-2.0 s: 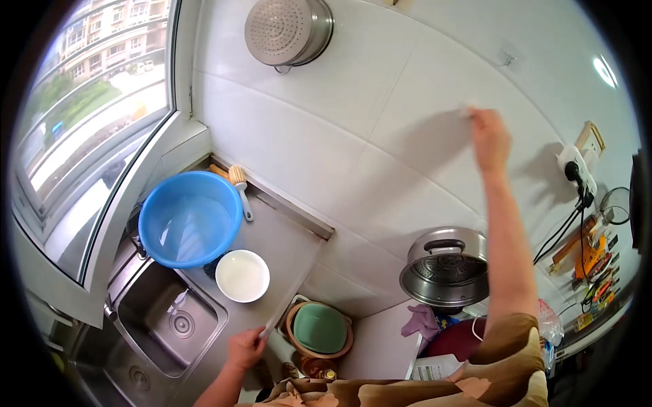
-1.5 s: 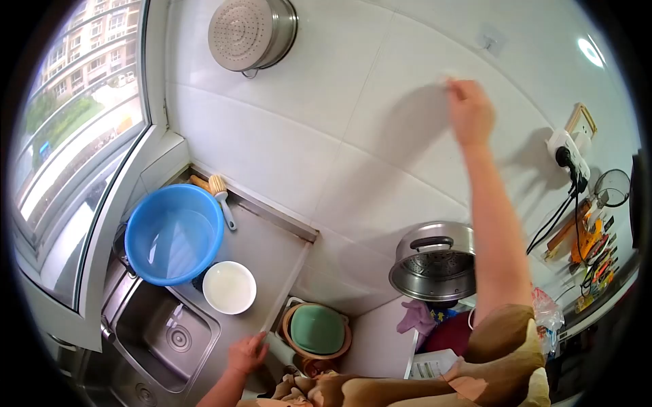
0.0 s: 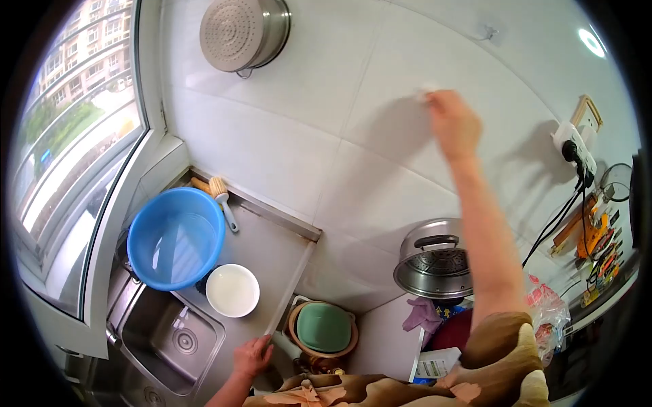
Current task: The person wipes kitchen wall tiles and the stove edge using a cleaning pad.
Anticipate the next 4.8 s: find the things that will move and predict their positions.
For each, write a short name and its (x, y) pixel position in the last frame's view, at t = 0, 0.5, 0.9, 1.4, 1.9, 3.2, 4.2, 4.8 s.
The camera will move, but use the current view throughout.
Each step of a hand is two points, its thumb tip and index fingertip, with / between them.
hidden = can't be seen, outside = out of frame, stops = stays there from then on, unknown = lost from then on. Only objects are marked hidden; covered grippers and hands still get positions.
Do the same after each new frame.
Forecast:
small white cleaning pad: (425, 95) (451, 57) (444, 54) (387, 125) (441, 128) (446, 80) (322, 120) (346, 76)
right hand: (435, 103)/(432, 102) (418, 78)/(414, 76) (453, 66)/(449, 62) (411, 118)/(409, 116) (451, 138)/(447, 132) (455, 86)/(455, 88) (332, 121)/(329, 119) (351, 82)/(349, 78)

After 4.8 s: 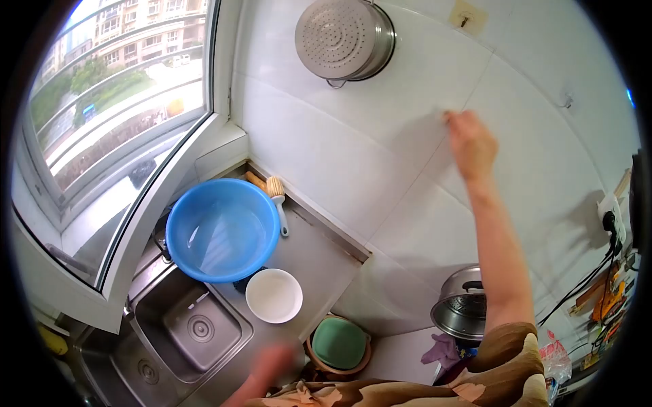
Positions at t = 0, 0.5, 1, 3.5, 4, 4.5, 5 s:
small white cleaning pad: (445, 116) (533, 86) (534, 48) hidden hidden hidden (530, 84)
right hand: (449, 123)/(447, 118) (528, 97)/(528, 98) (538, 60)/(534, 59) unknown

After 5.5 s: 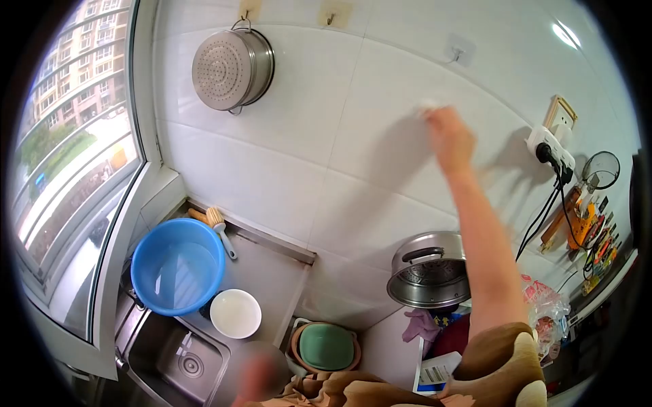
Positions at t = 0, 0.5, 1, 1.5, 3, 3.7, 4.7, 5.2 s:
small white cleaning pad: (427, 108) (379, 157) (436, 153) (446, 73) (367, 150) (380, 150) (380, 143) (388, 127)
right hand: (432, 124)/(428, 123) (401, 152)/(396, 150) (442, 165)/(440, 163) (446, 95)/(444, 94) (379, 146)/(375, 145) (397, 155)/(393, 154) (380, 152)/(377, 148) (405, 135)/(402, 131)

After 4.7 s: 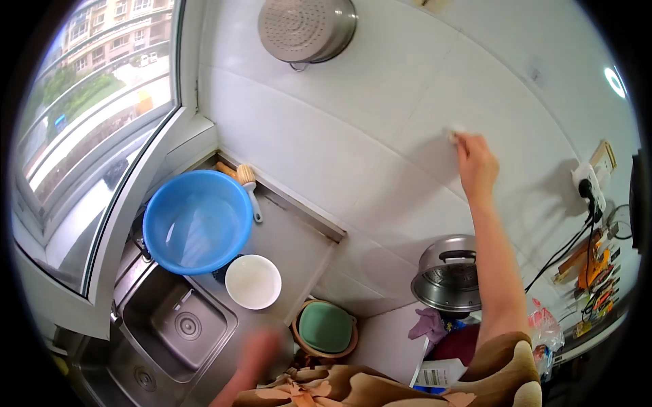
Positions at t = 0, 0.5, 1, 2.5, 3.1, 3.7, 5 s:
small white cleaning pad: (452, 136) (462, 122) (434, 129) (507, 19) (380, 101) (375, 145) (501, 142)
right hand: (450, 145)/(449, 141) (476, 135)/(475, 131) (450, 129)/(446, 126) (508, 28)/(506, 28) (394, 105)/(391, 104) (383, 144)/(378, 142) (504, 154)/(501, 151)

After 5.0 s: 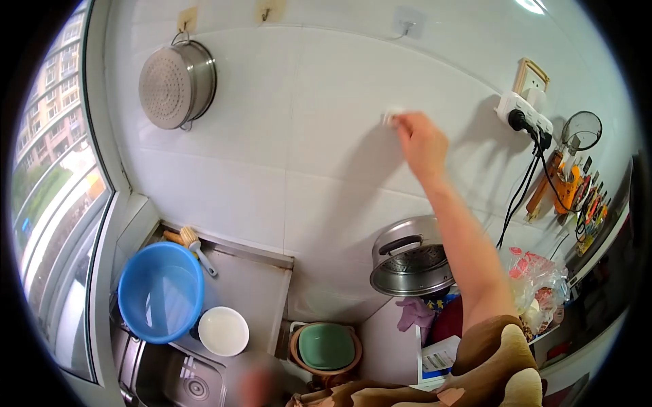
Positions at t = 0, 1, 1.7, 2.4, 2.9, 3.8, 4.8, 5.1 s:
small white cleaning pad: (391, 117) (396, 146) (325, 76) (316, 157) (289, 155) (277, 179) (338, 81) (314, 67)
right hand: (398, 128)/(394, 126) (401, 155)/(397, 149) (335, 84)/(332, 84) (330, 148)/(323, 148) (297, 142)/(294, 142) (285, 177)/(281, 177) (350, 83)/(348, 83) (331, 68)/(327, 66)

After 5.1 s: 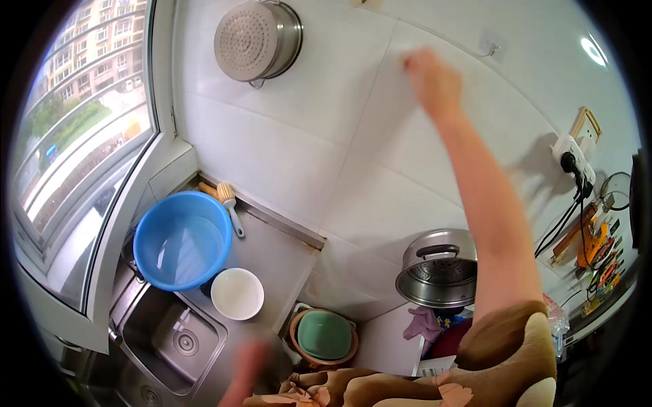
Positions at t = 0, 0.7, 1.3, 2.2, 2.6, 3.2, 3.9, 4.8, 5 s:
small white cleaning pad: (403, 60) (428, 96) (388, 167) (328, 126) (344, 103) (367, 163) (391, 304) outside hidden
left hand: (267, 347)/(266, 346) (266, 347)/(266, 345) (268, 346)/(268, 344) (268, 346)/(265, 344) (268, 348)/(264, 345) (270, 347)/(267, 345) (323, 341)/(325, 327) outside outside
right hand: (420, 65)/(416, 63) (431, 111)/(427, 105) (401, 163)/(398, 163) (342, 125)/(339, 122) (357, 106)/(354, 102) (375, 162)/(376, 163) (406, 306)/(388, 304) outside unknown

